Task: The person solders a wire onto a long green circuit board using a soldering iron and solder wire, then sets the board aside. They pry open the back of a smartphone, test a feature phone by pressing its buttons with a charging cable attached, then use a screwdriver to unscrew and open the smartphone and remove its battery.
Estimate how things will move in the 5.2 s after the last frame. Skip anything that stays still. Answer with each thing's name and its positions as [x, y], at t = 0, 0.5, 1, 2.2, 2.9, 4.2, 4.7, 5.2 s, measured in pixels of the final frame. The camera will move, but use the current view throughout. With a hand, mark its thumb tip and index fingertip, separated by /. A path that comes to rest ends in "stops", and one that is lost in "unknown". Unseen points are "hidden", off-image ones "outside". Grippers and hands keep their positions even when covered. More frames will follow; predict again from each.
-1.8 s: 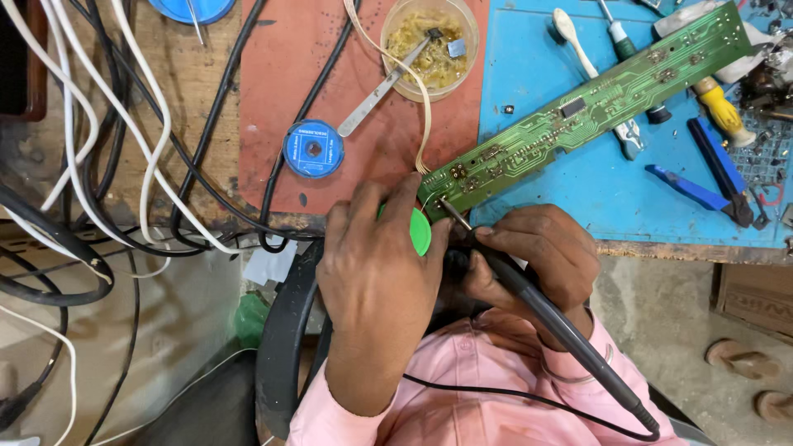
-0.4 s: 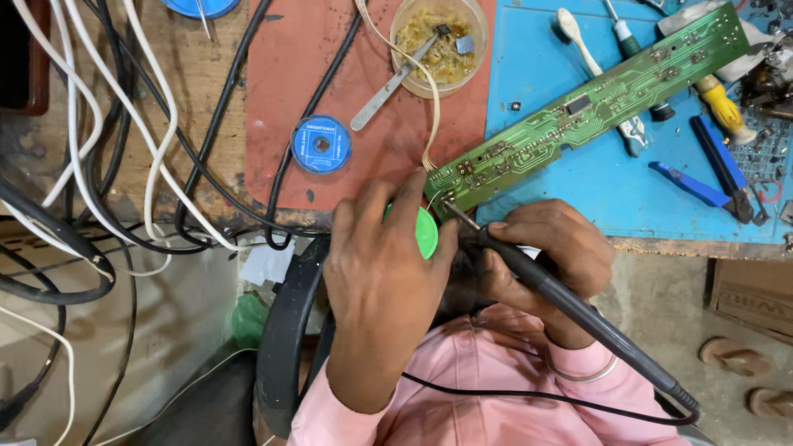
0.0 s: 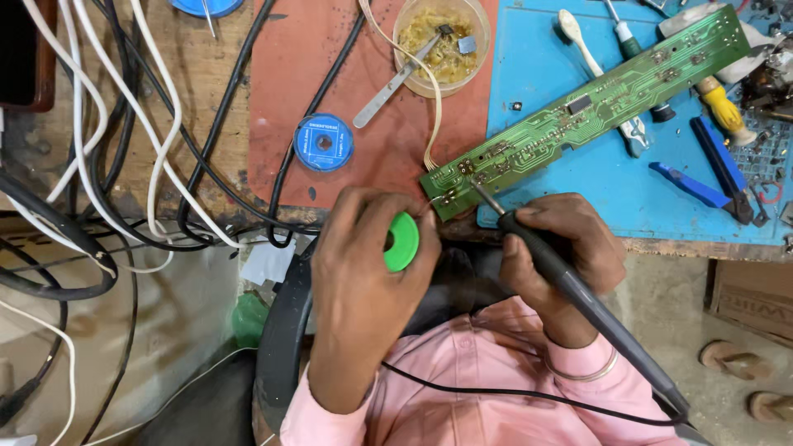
black soldering iron: [580, 295] [566, 261] [571, 309] [553, 313] [581, 307] [541, 312] [551, 312] [556, 307]
green spool of solder wire: [396, 242] [391, 242] [410, 238] [410, 235] [410, 235] [410, 237] [410, 236] [382, 256]
left hand: [428, 219]/[412, 210] [422, 219]/[412, 207] [433, 212]/[422, 207] [444, 225]/[424, 180] [444, 224]/[424, 179] [443, 226]/[423, 181] [445, 226]/[425, 181] [416, 231]/[405, 220]
right hand: [509, 232]/[536, 213] [532, 247]/[568, 187] [494, 241]/[511, 221] [477, 243]/[493, 232] [504, 239]/[520, 218] [477, 244]/[492, 231] [483, 242]/[496, 234] [493, 247]/[507, 230]

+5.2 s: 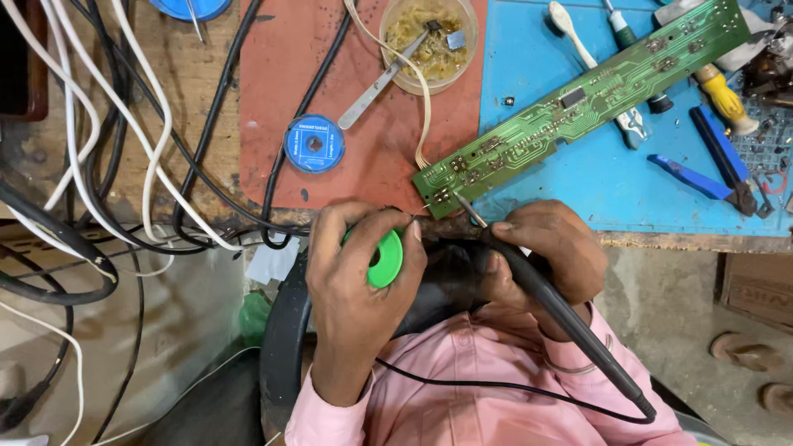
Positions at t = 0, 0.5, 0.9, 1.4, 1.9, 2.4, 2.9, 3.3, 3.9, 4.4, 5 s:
black soldering iron: [555, 304] [557, 283] [565, 289] [568, 291] [555, 306] [547, 310] stops
green spool of solder wire: [379, 255] [401, 277] [411, 289] [376, 258] [376, 263] stops
left hand: [413, 229]/[401, 218] [441, 264]/[425, 252] [467, 296]/[455, 255] [403, 223]/[389, 217] [405, 230]/[392, 225] [407, 233]/[394, 228] stops
right hand: [492, 243]/[505, 227] [494, 242]/[513, 228] [501, 256]/[528, 251] [534, 271]/[554, 213] [481, 245]/[501, 228] [471, 245]/[492, 234] [465, 249]/[488, 237] [472, 250]/[489, 240] stops

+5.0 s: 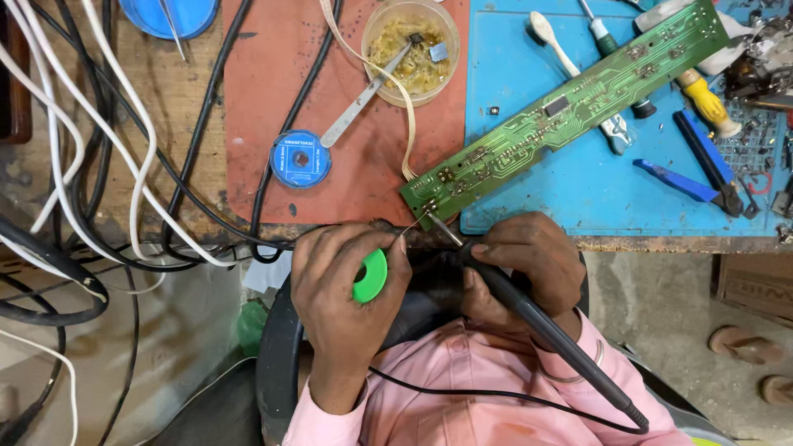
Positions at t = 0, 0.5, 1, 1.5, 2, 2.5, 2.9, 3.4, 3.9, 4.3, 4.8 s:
long green circuit board: [566, 113] [566, 113] [571, 119] [582, 165] [595, 162] [602, 143] [571, 138] stops
black soldering iron: [537, 317] [561, 239] [555, 189] [577, 234] [571, 234] [539, 205] [543, 201] [543, 312] stops
green spool of solder wire: [368, 275] [367, 275] [367, 274] [364, 281] [363, 279] [358, 278] [340, 286] [368, 284] [368, 283] [375, 278] [368, 282]
left hand: [398, 242]/[386, 242] [398, 242]/[384, 241] [398, 242]/[383, 239] [392, 247]/[380, 245] [394, 246]/[381, 245] [389, 246]/[376, 245] [366, 249]/[353, 243] [396, 245]/[385, 243] [397, 244]/[385, 242] [402, 240]/[390, 239] [397, 242]/[384, 242]
right hand: [467, 258]/[485, 248] [511, 199]/[544, 197] [499, 178]/[534, 141] [518, 217]/[563, 211] [516, 213]/[566, 211] [517, 214]/[523, 175] [501, 195]/[550, 154] [475, 255]/[485, 239] [472, 262]/[479, 243] [470, 258]/[480, 246] [477, 259]/[488, 242]

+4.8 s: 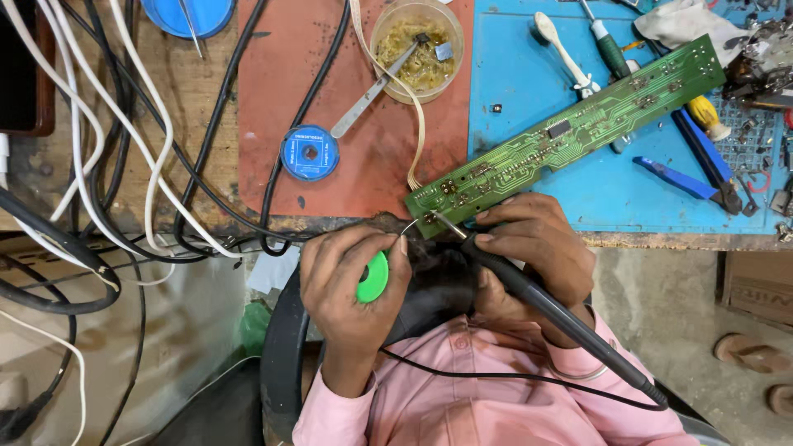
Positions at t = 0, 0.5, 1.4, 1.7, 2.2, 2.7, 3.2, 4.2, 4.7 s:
green spool of solder wire: [372, 276] [375, 274] [366, 276] [374, 276] [377, 275] [381, 273] [379, 273] [383, 263] [377, 267]
left hand: [400, 238]/[388, 237] [400, 238]/[389, 235] [396, 239]/[385, 236] [408, 242]/[395, 241] [408, 242]/[397, 239] [411, 240]/[400, 237] [410, 240]/[399, 237] [417, 236]/[406, 228] [411, 240]/[401, 234]
right hand: [479, 255]/[490, 238] [473, 260]/[480, 241] [465, 273]/[469, 252] [481, 270]/[490, 250] [473, 270]/[484, 248] [470, 265]/[477, 247] [473, 266]/[480, 247] [474, 266]/[480, 247] [467, 274]/[477, 250]

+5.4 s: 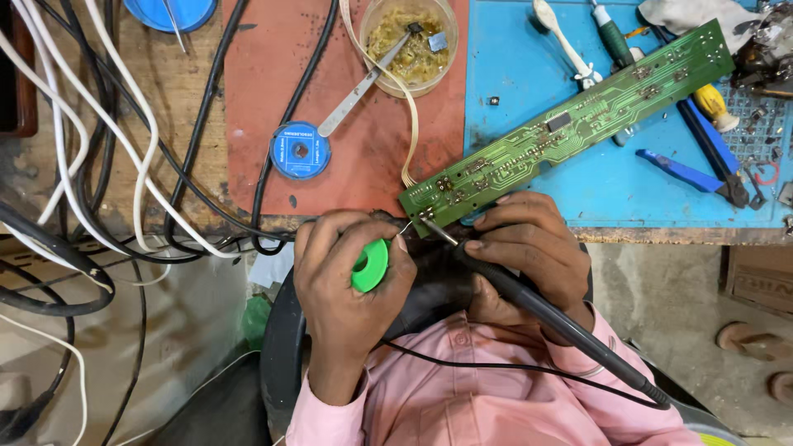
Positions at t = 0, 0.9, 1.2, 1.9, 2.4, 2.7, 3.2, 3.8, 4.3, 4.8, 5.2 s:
black soldering iron: [545, 311] [546, 310] [545, 310] [548, 308] [549, 309] [547, 310] [547, 309] [551, 242] [556, 191] [584, 178] [579, 182]
green spool of solder wire: [368, 265] [370, 264] [368, 265] [369, 265] [370, 264] [370, 264] [368, 265] [350, 270] [264, 118] [250, 116] [250, 116]
left hand: [397, 242]/[390, 231] [398, 242]/[390, 229] [396, 243]/[391, 230] [398, 243]/[390, 230] [399, 242]/[391, 229] [398, 243]/[390, 229] [397, 243]/[389, 230] [384, 232]/[366, 222] [294, 103]/[249, 54] [420, 244]/[416, 215] [423, 245]/[421, 218]
right hand: [466, 270]/[475, 242] [467, 271]/[476, 248] [466, 272]/[477, 246] [473, 260]/[483, 245] [468, 272]/[480, 245] [467, 273]/[478, 245] [465, 273]/[477, 248] [485, 217]/[513, 199] [482, 205]/[529, 154] [490, 206]/[574, 157] [486, 214]/[568, 165]

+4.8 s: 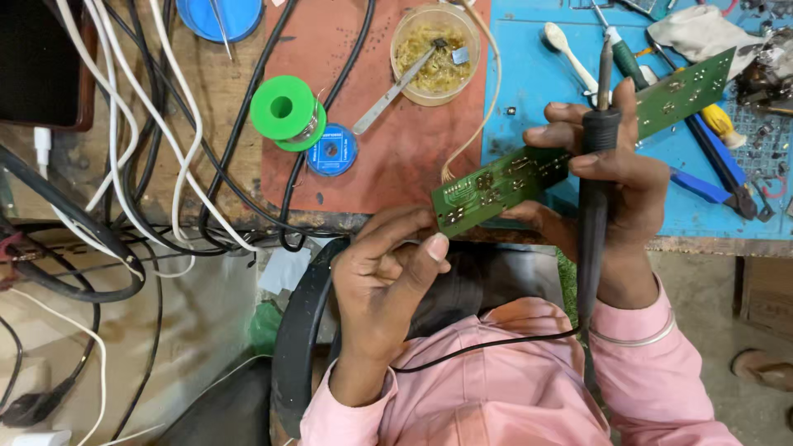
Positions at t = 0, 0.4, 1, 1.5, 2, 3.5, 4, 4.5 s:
long green circuit board: [582, 145] [581, 144] [581, 144] [598, 168] [554, 259] hidden hidden hidden
black soldering iron: [595, 186] [590, 190] [586, 188] [616, 217] [629, 283] [638, 209] [632, 212] [613, 206]
left hand: [434, 246]/[431, 218] [437, 247]/[435, 222] [432, 246]/[433, 219] [488, 266]/[454, 167] [559, 247]/[590, 170] unknown
right hand: [503, 212]/[585, 165] [499, 220]/[579, 172] [495, 222]/[574, 172] [517, 237]/[608, 200] [569, 321]/[620, 281] [579, 188]/[659, 126] [614, 184]/[639, 142] [577, 191]/[624, 173]

